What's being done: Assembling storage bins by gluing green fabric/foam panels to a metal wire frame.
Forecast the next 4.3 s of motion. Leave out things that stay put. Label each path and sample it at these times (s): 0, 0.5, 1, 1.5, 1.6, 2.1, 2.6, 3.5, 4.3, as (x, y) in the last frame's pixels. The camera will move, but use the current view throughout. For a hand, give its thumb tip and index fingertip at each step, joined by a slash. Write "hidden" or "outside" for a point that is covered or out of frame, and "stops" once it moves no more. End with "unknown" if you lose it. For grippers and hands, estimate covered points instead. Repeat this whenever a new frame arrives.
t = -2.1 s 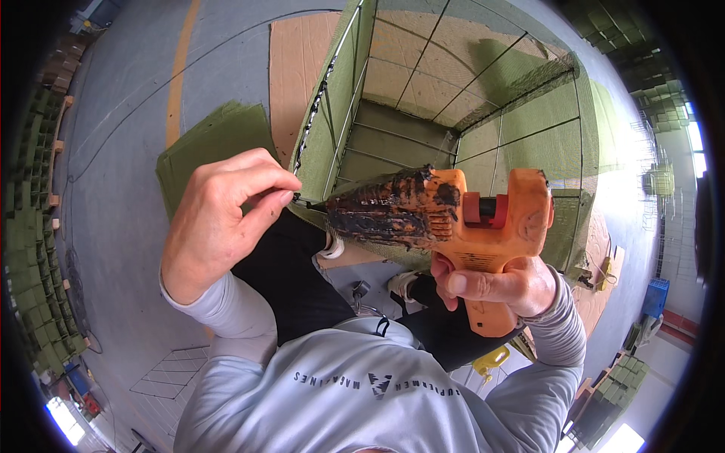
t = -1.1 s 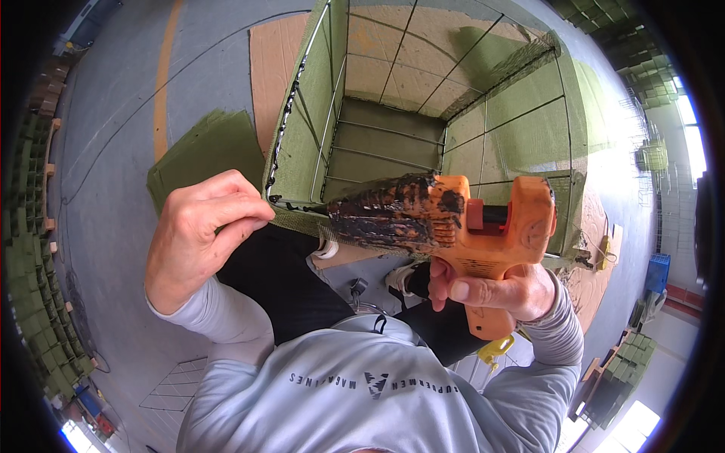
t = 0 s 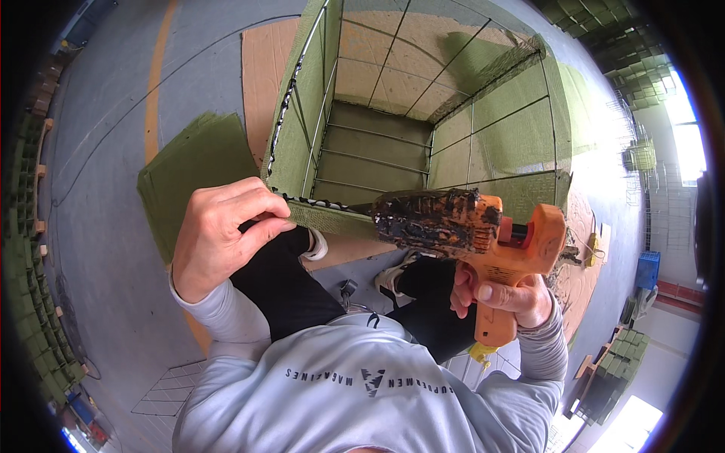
orange hot glue gun: (487, 238) (502, 249) (514, 257) (525, 264) (526, 265) (514, 238) (519, 232) (590, 285) (605, 234)
green fabric wire-frame bin: (397, 130) (398, 131) (399, 132) (401, 134) (400, 134) (400, 134) (399, 134) (401, 114) (401, 114)
left hand: (288, 224)/(277, 213) (288, 219)/(277, 209) (286, 216)/(276, 208) (286, 216)/(275, 206) (286, 216)/(274, 206) (284, 218)/(274, 210) (284, 220)/(272, 210) (507, 344)/(532, 292) (563, 315)/(537, 262)
right hand: (473, 295)/(462, 272) (489, 301)/(477, 278) (503, 306)/(492, 285) (512, 308)/(502, 292) (515, 310)/(502, 294) (517, 274)/(496, 258) (535, 259)/(499, 241) (595, 330)/(572, 251) (469, 170)/(469, 170)

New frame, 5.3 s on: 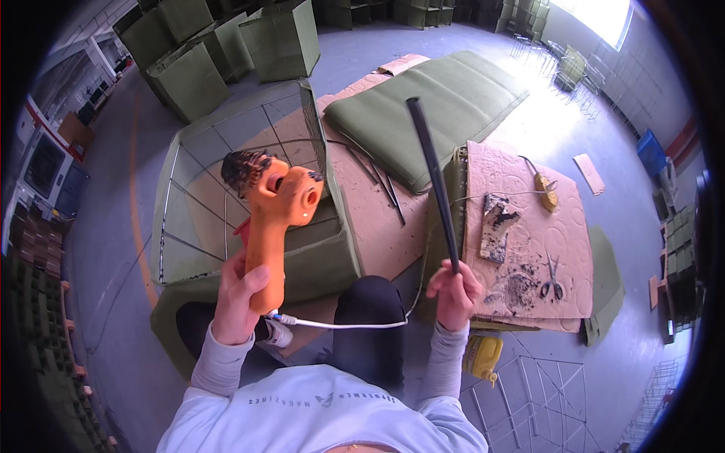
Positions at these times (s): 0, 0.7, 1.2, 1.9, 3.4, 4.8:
orange hot glue gun: (272, 204) (231, 238) (227, 239) (254, 239) (257, 268) (275, 270)
green fabric wire-frame bin: (249, 204) (249, 204) (249, 204) (249, 204) (264, 230) (263, 227)
long black glue stick: (437, 183) (389, 268) (387, 272) (367, 287) (257, 231) (284, 243)
left hand: (262, 271)/(274, 253) (241, 310)/(241, 280) (238, 310)/(237, 286) (262, 318)/(273, 292) (219, 304)/(214, 295) (219, 304)/(212, 291)
right hand: (456, 274)/(444, 260) (477, 336)/(466, 331) (463, 333)/(454, 333) (400, 361)/(376, 306) (248, 304)/(259, 300) (269, 296)/(278, 294)

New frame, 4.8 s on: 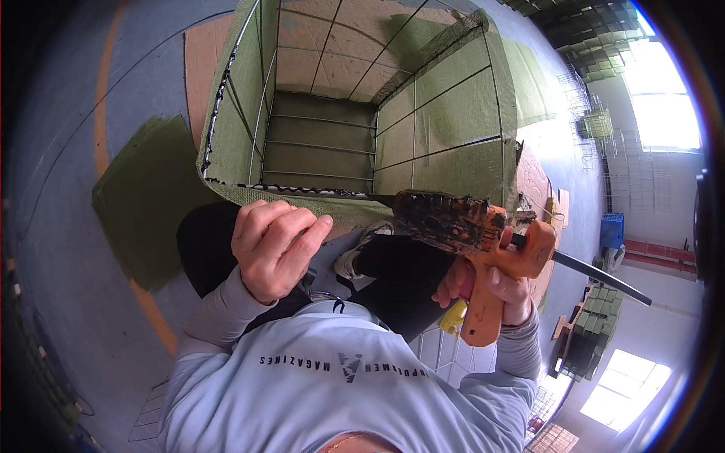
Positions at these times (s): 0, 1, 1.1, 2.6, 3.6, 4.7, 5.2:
orange hot glue gun: (487, 241) (480, 248) (478, 248) (503, 255) (501, 252) (527, 257) (529, 257)
green fabric wire-frame bin: (338, 119) (347, 122) (348, 122) (356, 119) stops
long black glue stick: (586, 268) (573, 284) (571, 283) (577, 300) (578, 294) (599, 302) (610, 297)
left hand: (317, 236)/(327, 219) (315, 227)/(326, 218) (313, 225)/(325, 218) (315, 222)/(326, 214) (316, 218)/(324, 214) (307, 229)/(321, 222) (309, 229)/(319, 224)
right hand: (494, 278)/(458, 259) (491, 281)/(455, 272) (486, 280)/(450, 273) (512, 276)/(481, 280) (509, 274)/(473, 280) (529, 274)/(507, 277) (529, 279)/(509, 270)

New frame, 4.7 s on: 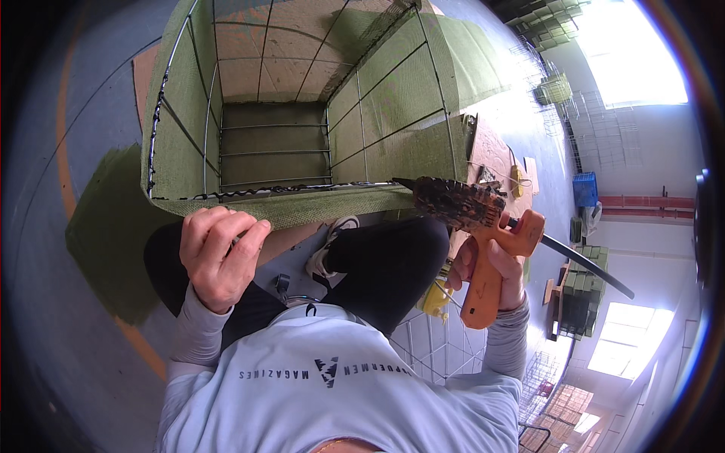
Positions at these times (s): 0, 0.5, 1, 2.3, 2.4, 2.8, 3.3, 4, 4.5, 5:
orange hot glue gun: (489, 224) (491, 224) (483, 226) (479, 231) (482, 233) (489, 235) (493, 236) (496, 238) (488, 241) (480, 239)
long black glue stick: (578, 258) (588, 251) (579, 252) (564, 271) (565, 272) (571, 278) (571, 282) (571, 292) (563, 292) (558, 287)
left hand: (256, 232)/(265, 223) (257, 233)/(263, 225) (257, 235)/(264, 225) (256, 235)/(263, 225) (257, 234)/(264, 225) (258, 230)/(263, 223) (273, 228)/(281, 218) stops
right hand: (494, 242)/(472, 249) (495, 247)/(473, 241) (487, 250)/(465, 242) (490, 254)/(461, 266) (493, 254)/(464, 267) (499, 255)/(471, 269) (497, 254)/(471, 249) (493, 262)/(473, 257) (488, 264)/(464, 267) (483, 263)/(460, 273)

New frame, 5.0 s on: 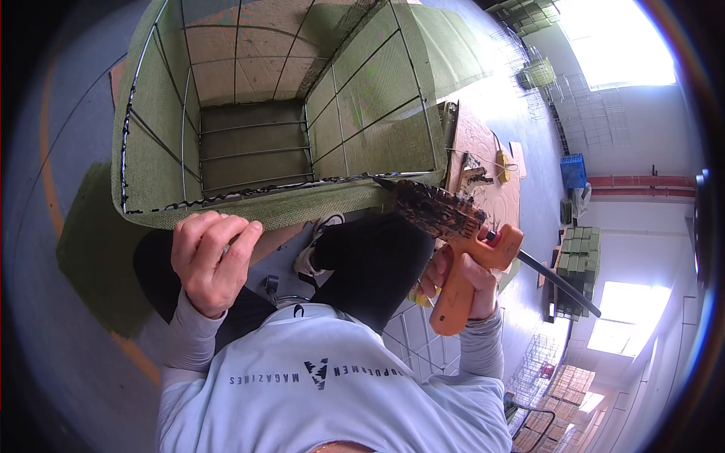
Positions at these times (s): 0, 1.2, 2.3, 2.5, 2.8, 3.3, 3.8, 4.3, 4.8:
orange hot glue gun: (464, 230) (484, 231) (492, 230) (499, 226) (502, 216) (507, 212) (513, 188) (513, 177) (505, 173)
green fabric wire-frame bin: (272, 120) (274, 120) (275, 120) (275, 120) (264, 120) (258, 122) stops
long black glue stick: (549, 275) (569, 288) (573, 292) (589, 286) (607, 267) (620, 270) (625, 189) (620, 145) (613, 147)
right hand: (468, 254)/(446, 266) (479, 252)/(464, 246) (486, 248)/(471, 245) (490, 245)/(481, 245) (489, 242)/(484, 244) (494, 238)/(490, 240) (509, 208)/(498, 204) (512, 203)/(507, 201) (508, 199)/(502, 199)

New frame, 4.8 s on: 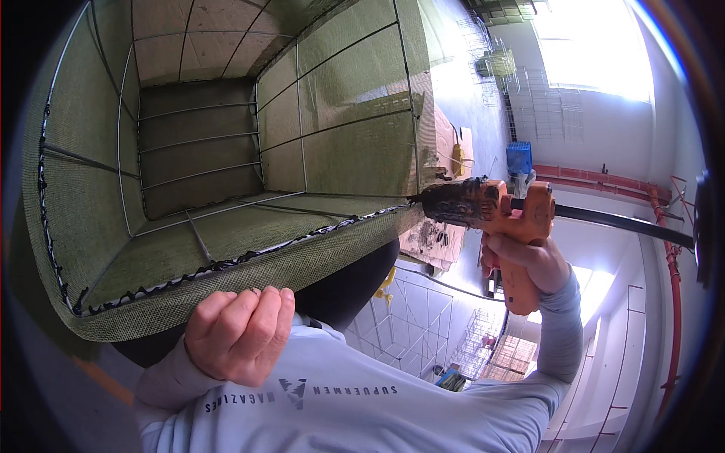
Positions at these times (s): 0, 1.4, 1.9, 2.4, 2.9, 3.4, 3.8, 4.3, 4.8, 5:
orange hot glue gun: (496, 215) (490, 207) (502, 223) (508, 216) (504, 235) (501, 227) (505, 221) (499, 204) (503, 194) (501, 184)
green fabric wire-frame bin: (213, 142) (203, 162) (215, 153) (185, 168) (226, 144) (227, 139) (227, 138) stops
long black glue stick: (606, 220) (584, 153) (606, 216) (594, 220) (614, 261) (613, 269) (619, 259) (615, 249) (619, 240) (617, 232)
left hand: (274, 304)/(282, 294) (282, 329)/(286, 325) (276, 328)/(281, 319) (292, 323)/(297, 317) (271, 316)/(278, 309) (269, 317)/(277, 306) unknown
right hand: (496, 244)/(487, 239) (514, 236)/(465, 212) (517, 259)/(501, 232) (535, 306)/(515, 279) (492, 271)/(489, 251) (491, 263)/(489, 250) (495, 253)/(490, 244) (487, 235)/(483, 225) (492, 223)/(488, 214) (492, 215)/(486, 196)

